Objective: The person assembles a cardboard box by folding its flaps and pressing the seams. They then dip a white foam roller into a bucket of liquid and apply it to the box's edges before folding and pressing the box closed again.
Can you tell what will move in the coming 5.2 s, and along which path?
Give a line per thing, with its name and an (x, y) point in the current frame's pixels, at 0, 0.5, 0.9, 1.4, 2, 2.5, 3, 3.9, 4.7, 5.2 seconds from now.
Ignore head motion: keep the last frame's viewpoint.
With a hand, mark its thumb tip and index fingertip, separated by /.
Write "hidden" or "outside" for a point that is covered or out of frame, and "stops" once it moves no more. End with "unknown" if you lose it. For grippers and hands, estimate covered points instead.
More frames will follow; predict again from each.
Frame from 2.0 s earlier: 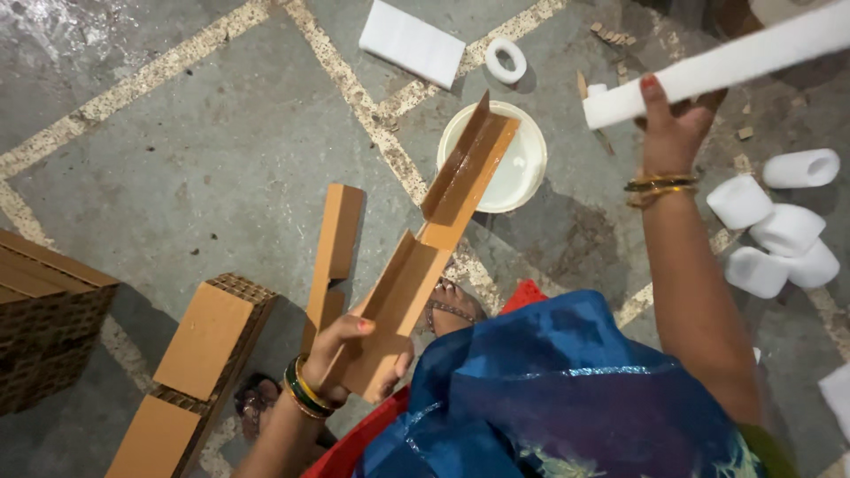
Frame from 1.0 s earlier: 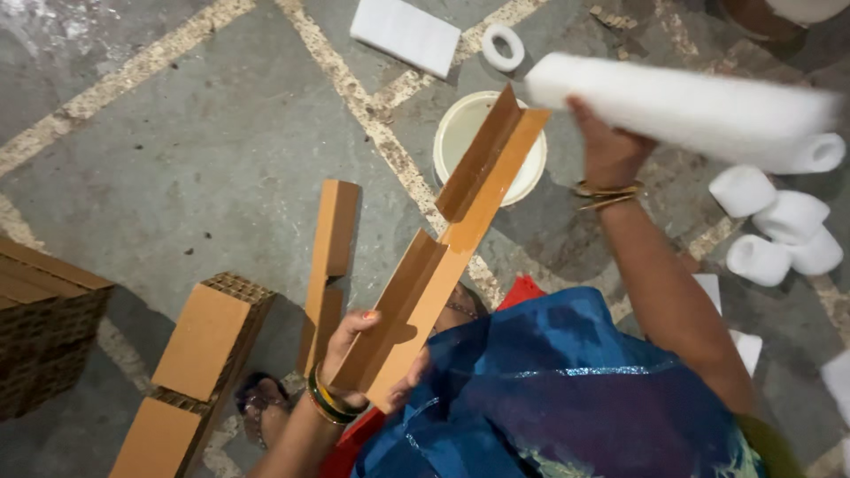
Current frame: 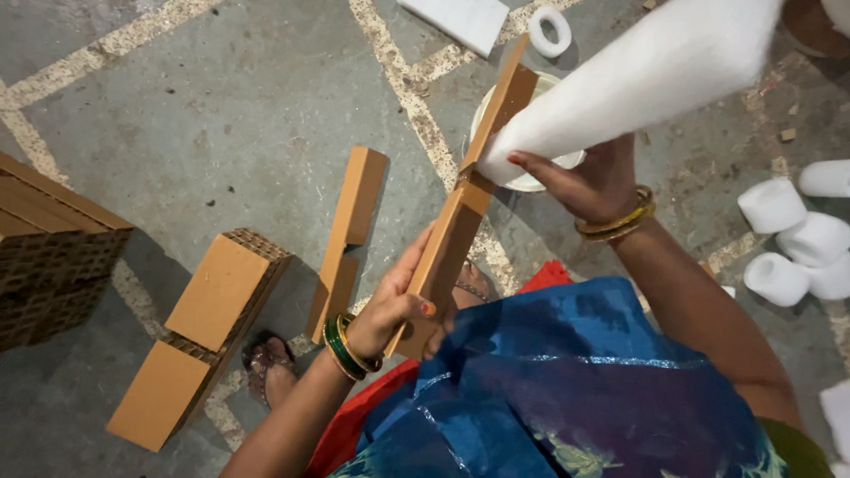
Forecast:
notched cardboard angle strip: (469, 197) (331, 173) (338, 169) (372, 185) (359, 219) (336, 196) (357, 173) (380, 196) (325, 231) (115, 243)
long white foam stick: (624, 82) (690, 96) (567, 104) (638, 78) (596, 115) (579, 200) (495, 369) (455, 223) (405, 267) (576, 242)
left hand: (421, 308)/(438, 223) (396, 289)/(372, 196) (372, 278)/(373, 209) (373, 294)/(374, 220) (363, 271)/(362, 211) (332, 253)/(343, 186) (329, 220)/(395, 190) (334, 198)/(392, 180) (292, 208)/(343, 182) (97, 291)/(91, 170)
right hand: (503, 176)/(521, 132) (577, 146)/(614, 110) (523, 145)/(545, 117) (559, 121)/(582, 101) (580, 123)/(564, 116) (459, 296)/(447, 230) (368, 345)/(348, 312) (395, 309)/(373, 259) (343, 347)/(320, 321) (465, 281)/(452, 255)

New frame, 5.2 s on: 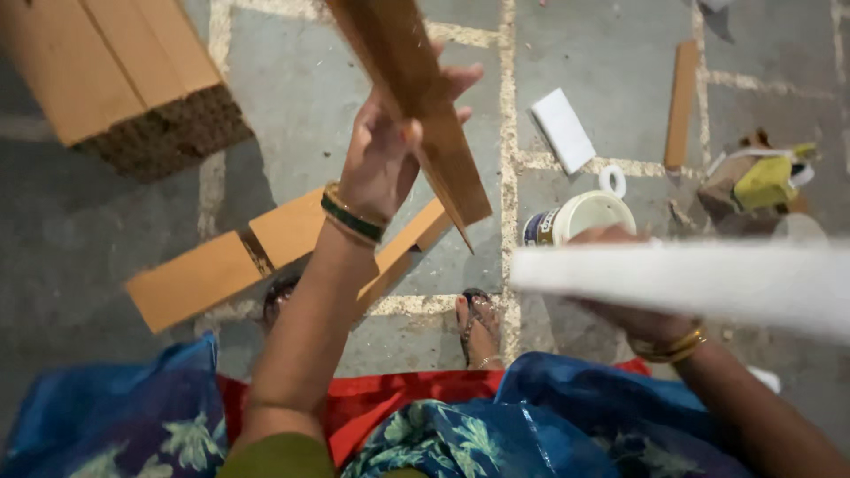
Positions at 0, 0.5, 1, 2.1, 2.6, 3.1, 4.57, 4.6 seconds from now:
notched cardboard angle strip: (418, 106) (599, 237) (601, 293) (561, 258) (553, 205) (553, 201) (604, 239) (618, 242)
long white foam stick: (684, 276) (773, 221) (742, 233) (668, 208) (777, 326) (713, 367) (792, 233) (795, 232)
left hand: (401, 128)/(430, 54) (551, 299)/(576, 216) (567, 318)/(578, 256) (546, 340)/(549, 260) (535, 251)/(489, 151) (511, 260)/(503, 165) (550, 315)/(592, 219) (555, 328)/(596, 229)
right hand: (567, 283)/(564, 259) (642, 232)/(673, 210) (606, 262)/(646, 231) (605, 222)/(676, 201) (627, 259)/(672, 219) (623, 327)/(655, 291) (670, 245)/(693, 232) (671, 243)/(693, 230)

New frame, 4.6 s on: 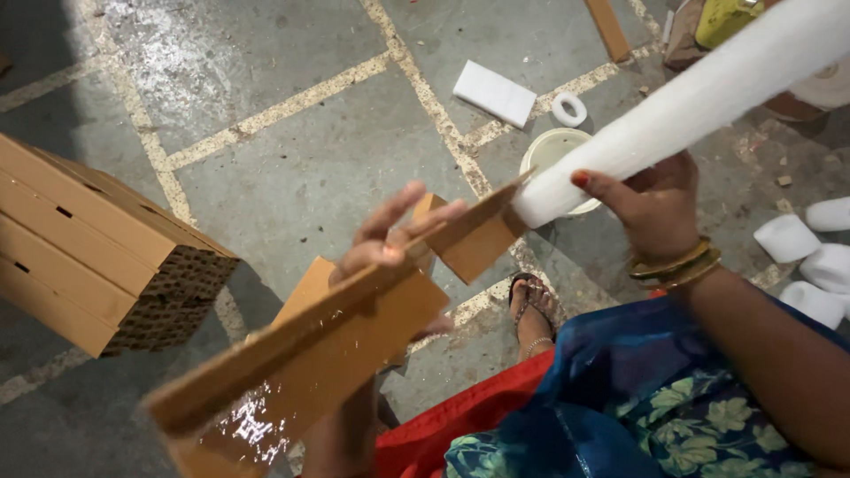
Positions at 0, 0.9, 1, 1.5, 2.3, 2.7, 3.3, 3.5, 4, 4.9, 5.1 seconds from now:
notched cardboard angle strip: (372, 292) (315, 283) (261, 307) (284, 334) (274, 360) (277, 350) (261, 378) stops
notched cardboard angle strip: (422, 219) (422, 219) (422, 219) (422, 219) (422, 219) (422, 219) (377, 230) (412, 211) (482, 109) (556, 156) (568, 142)
long white foam stick: (684, 109) (532, 148) (518, 178) (481, 164) (495, 165) (511, 145) (637, 114) (611, 142) (620, 129) (645, 158) (631, 173)
left hand: (458, 339)/(416, 255) (353, 338)/(313, 250) (322, 359)/(268, 274) (320, 335)/(294, 303) (288, 340)/(282, 316) (333, 347)/(286, 308) (382, 287)/(374, 287) (393, 288)/(388, 283) (409, 273)/(418, 238) (477, 273)/(503, 233) (480, 258)/(500, 224)
right hand: (581, 179)/(597, 155) (512, 212)/(530, 155) (506, 219)/(515, 168) (471, 209)/(471, 164) (481, 195)/(482, 163) (503, 183)/(503, 151) (567, 175)/(584, 150) (544, 187)/(566, 161) (570, 162)/(583, 147) (564, 187)/(586, 151) (546, 203)/(570, 164)

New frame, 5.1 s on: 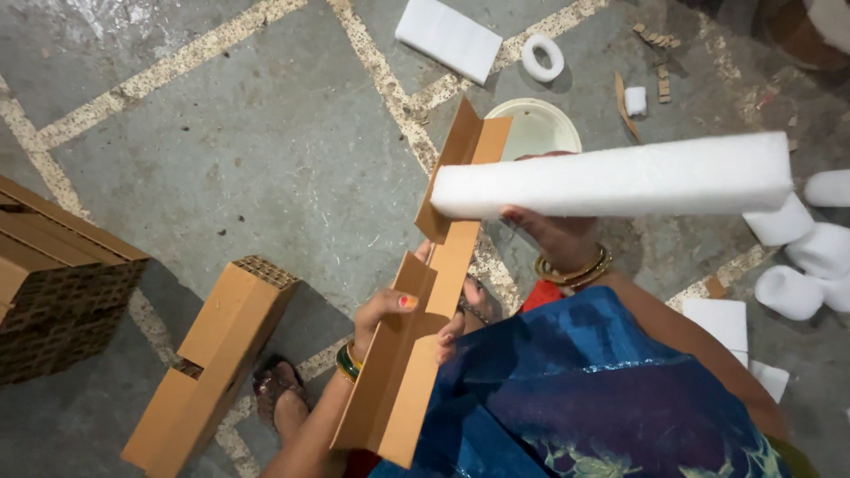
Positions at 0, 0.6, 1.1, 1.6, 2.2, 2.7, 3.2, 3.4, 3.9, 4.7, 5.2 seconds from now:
notched cardboard angle strip: (432, 268) (453, 263) (460, 279) (442, 274) (455, 274) (468, 274) (434, 271) (430, 258) (432, 257) (436, 264) (409, 242)
long white foam stick: (608, 181) (636, 201) (703, 116) (579, 146) (595, 84) (583, 69) (673, 103) (620, 140) (593, 291) (589, 98) (533, 183)
left hand: (408, 298)/(447, 242) (425, 299)/(467, 233) (424, 335)/(457, 241) (431, 320)/(437, 219) (424, 335)/(441, 230) (429, 338)/(455, 230) (396, 316)/(451, 267) (383, 302)/(447, 270) (391, 301)/(445, 243) (415, 315)/(435, 214) (337, 235)/(414, 200)
right hand: (507, 211)/(539, 164) (521, 195)/(569, 155) (604, 109)/(640, 93) (486, 221)/(500, 193) (511, 160)/(525, 132) (529, 129)/(570, 75) (557, 134)/(588, 112) (506, 188)/(523, 159) (484, 255)/(519, 213) (489, 179)/(499, 153) (431, 275)/(428, 241)

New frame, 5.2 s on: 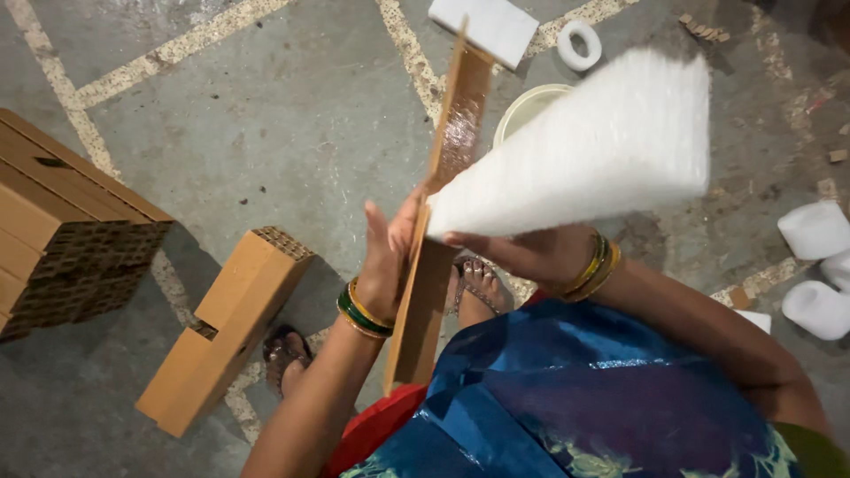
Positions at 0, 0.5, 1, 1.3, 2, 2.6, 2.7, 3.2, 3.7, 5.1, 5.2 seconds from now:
notched cardboard angle strip: (438, 212) (432, 233) (432, 201) (391, 170) (282, 232) (322, 245) (320, 250) (322, 258) (319, 263) (368, 334) (383, 335)
long white foam stick: (571, 159) (532, 259) (595, 238) (611, 187) (626, 83) (616, 227) (584, 267) (647, 200) (581, 306) (548, 113) (550, 120)
left hand: (365, 202)/(443, 174) (407, 189)/(456, 190) (426, 169)/(454, 178) (367, 150)/(404, 131) (371, 263)/(330, 184) (396, 264)/(347, 192) (397, 267)/(349, 194) (374, 279)/(332, 201) (401, 282)/(354, 203) (438, 340)/(395, 281) (447, 326)/(403, 280)
right hand: (457, 248)/(456, 213) (443, 288)/(430, 260) (451, 223)/(452, 183) (486, 258)/(491, 213) (564, 128)/(594, 100) (484, 244)/(487, 217) (502, 241)/(491, 205) (517, 216)/(529, 180) (498, 257)/(492, 229) (475, 227)/(482, 184) (466, 246)/(467, 215)

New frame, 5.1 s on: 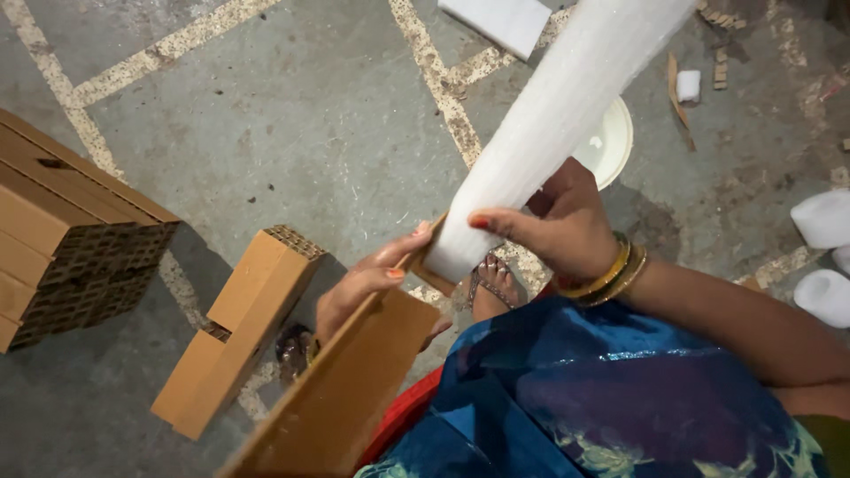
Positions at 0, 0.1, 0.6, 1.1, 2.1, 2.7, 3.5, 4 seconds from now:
notched cardboard angle strip: (379, 332) (393, 333) (416, 310) (394, 307) (331, 294) (292, 252) (236, 251) (228, 212)
long white foam stick: (558, 106) (559, 113) (542, 85) (576, 101) (661, 108) (589, 360) (550, 308) (442, 241)
left hand: (448, 337)/(405, 278) (458, 324)/(414, 277) (439, 339)/(409, 309) (442, 335)/(392, 295) (409, 307)/(348, 239) (394, 310)/(368, 207) (303, 289)/(259, 191) (243, 267)/(207, 219)
right hand: (484, 223)/(490, 179) (475, 242)/(476, 211) (501, 146)/(527, 91) (495, 195)/(505, 173) (530, 160)/(546, 117) (505, 325)/(489, 314) (512, 275)/(478, 261) (485, 217)/(473, 165)

